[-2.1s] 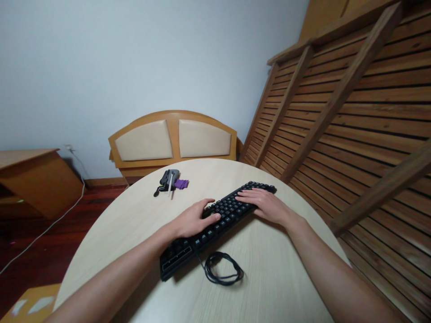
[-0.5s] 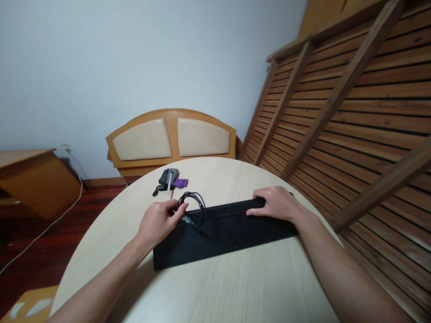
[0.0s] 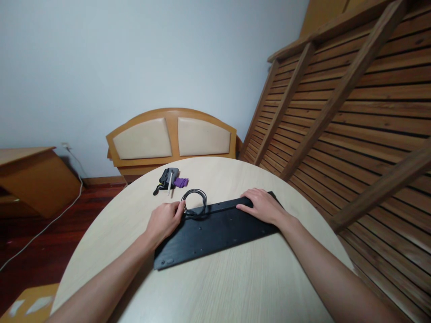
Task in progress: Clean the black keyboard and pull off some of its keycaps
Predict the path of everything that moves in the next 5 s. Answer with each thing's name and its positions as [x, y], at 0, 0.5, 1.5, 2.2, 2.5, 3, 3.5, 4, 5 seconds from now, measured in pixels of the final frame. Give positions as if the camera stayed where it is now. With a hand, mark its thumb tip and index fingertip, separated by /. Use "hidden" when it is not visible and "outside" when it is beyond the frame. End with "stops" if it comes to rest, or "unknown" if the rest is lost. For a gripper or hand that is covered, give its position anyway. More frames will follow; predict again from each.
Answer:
black keyboard with coiled cable: [222, 228] [218, 229] [215, 227] [220, 227] [220, 226] [222, 224] [223, 224] [224, 222] [219, 218]
left hand: [184, 202]/[181, 216] [184, 202]/[181, 215] [182, 202]/[177, 213] [182, 202]/[178, 213] [181, 200]/[180, 204] [219, 252]/[217, 219] [217, 254]/[218, 221] [203, 251]/[204, 207] [200, 243]/[201, 205]
right hand: [236, 205]/[240, 200] [217, 245]/[213, 210] [221, 251]/[212, 212] [235, 210]/[237, 201] [236, 205]/[239, 202] [237, 204]/[240, 202] [237, 204]/[239, 202] [238, 204]/[238, 202] [229, 223]/[225, 201]

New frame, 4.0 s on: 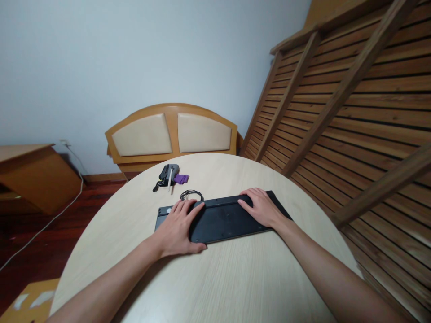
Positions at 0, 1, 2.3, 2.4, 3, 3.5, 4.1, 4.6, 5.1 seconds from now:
black keyboard with coiled cable: [224, 219] [220, 214] [222, 224] [223, 223] [236, 220] [242, 213] [246, 208] [243, 197] [242, 199]
left hand: [204, 247]/[204, 204] [200, 240]/[201, 202] [190, 209]/[193, 201] [187, 207]/[190, 202] [198, 243]/[211, 225] [198, 238]/[208, 234] [212, 243]/[224, 239] [208, 231]/[215, 212] [203, 227]/[210, 208]
right hand: [239, 200]/[239, 198] [230, 220]/[225, 197] [231, 247]/[219, 213] [233, 244]/[221, 213] [260, 206]/[244, 197] [216, 237]/[225, 208] [237, 242]/[227, 208] [254, 215]/[242, 203] [249, 219]/[240, 205]

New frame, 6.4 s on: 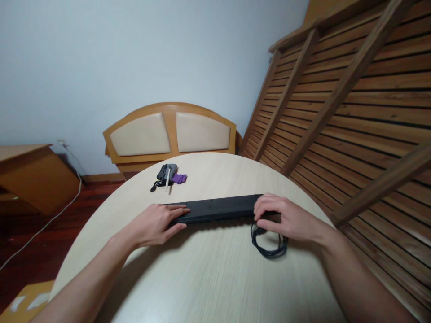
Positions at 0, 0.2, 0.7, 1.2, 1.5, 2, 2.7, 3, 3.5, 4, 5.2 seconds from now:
black keyboard with coiled cable: [221, 209] [220, 207] [217, 202] [219, 205] [218, 207] [218, 211] [219, 206] [221, 218] [221, 232] [221, 235] [210, 219]
left hand: [185, 224]/[191, 212] [183, 220]/[186, 211] [176, 212]/[173, 213] [177, 214]/[175, 215] [179, 217]/[172, 221] [181, 218]/[175, 220] [174, 210]/[173, 204] [173, 209]/[172, 208] [175, 211]/[174, 218] [184, 215]/[176, 219] [178, 202]/[173, 207]
right hand: [255, 222]/[257, 223] [263, 204]/[259, 201] [271, 207]/[257, 185] [265, 207]/[258, 208] [266, 199]/[261, 200] [259, 191]/[256, 199] [271, 180]/[271, 189] [273, 179]/[274, 182] [259, 190]/[255, 182] [253, 195]/[253, 185] [235, 233]/[231, 195]

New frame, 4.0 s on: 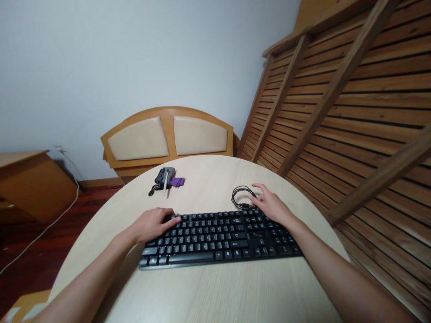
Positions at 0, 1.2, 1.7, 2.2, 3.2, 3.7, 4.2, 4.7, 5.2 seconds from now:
black keyboard with coiled cable: [220, 237] [208, 221] [212, 214] [218, 205] [219, 195] stops
gray cleaning tool bundle with brush and keycap puller: [164, 179] [164, 179] [164, 179] [164, 179] [162, 175] [152, 177] [151, 177] [151, 175] [149, 180]
left hand: [182, 218]/[174, 222] [176, 205]/[171, 211] [182, 204]/[182, 198] [198, 216]/[197, 199] [160, 180]/[160, 180] [149, 182]/[151, 180] [151, 185]/[152, 177] [157, 182]/[156, 174] [173, 184]/[176, 183]
right hand: [250, 196]/[250, 187] [233, 234]/[229, 197] [241, 226]/[236, 194] [240, 210]/[238, 190] [237, 198]/[236, 190] [236, 198]/[235, 190] unknown

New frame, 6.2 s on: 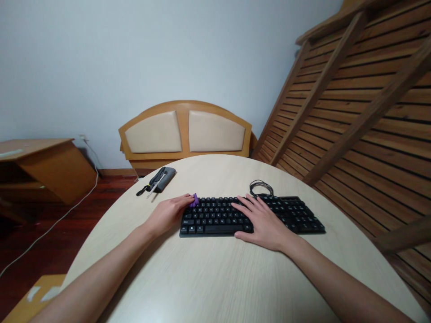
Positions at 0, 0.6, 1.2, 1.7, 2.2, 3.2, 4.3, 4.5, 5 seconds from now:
purple cleaning cloth: [194, 201] [195, 211] [192, 193] [194, 195] [193, 200] [198, 203] [195, 223] [191, 217] [194, 214]
left hand: [186, 206]/[198, 200] [182, 220]/[200, 214] [184, 198]/[192, 190] [186, 202]/[196, 195] [186, 208]/[195, 203] [192, 211]/[199, 206] [191, 223]/[195, 225] [190, 219]/[194, 218] [192, 215]/[195, 214]
right hand: [236, 235]/[232, 204] [237, 227]/[234, 200] [239, 229]/[234, 203] [236, 227]/[233, 199] [236, 223]/[235, 199] [236, 223]/[236, 199] [249, 223]/[246, 195] stops

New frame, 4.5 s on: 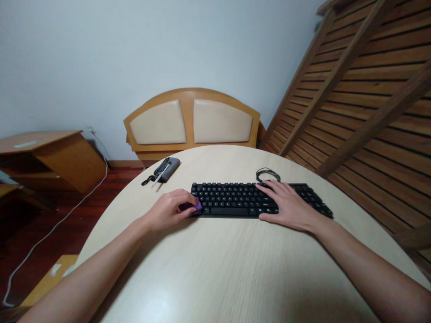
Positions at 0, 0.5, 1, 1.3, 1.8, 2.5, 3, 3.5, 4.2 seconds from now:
purple cleaning cloth: [196, 206] [199, 204] [202, 207] [202, 200] [193, 198] [196, 199] [193, 197] [193, 190] [199, 203]
left hand: [195, 208]/[199, 208] [197, 205]/[200, 203] [200, 206]/[205, 205] [203, 203]/[207, 200] [192, 193]/[190, 186] [192, 196]/[193, 187] [193, 203]/[193, 197] [190, 192]/[191, 191] [195, 208]/[202, 208]
right hand: [260, 215]/[257, 185] [258, 215]/[254, 188] [258, 217]/[254, 188] [257, 222]/[251, 191] [256, 222]/[251, 192] [256, 222]/[250, 191] [255, 222]/[250, 191] stops

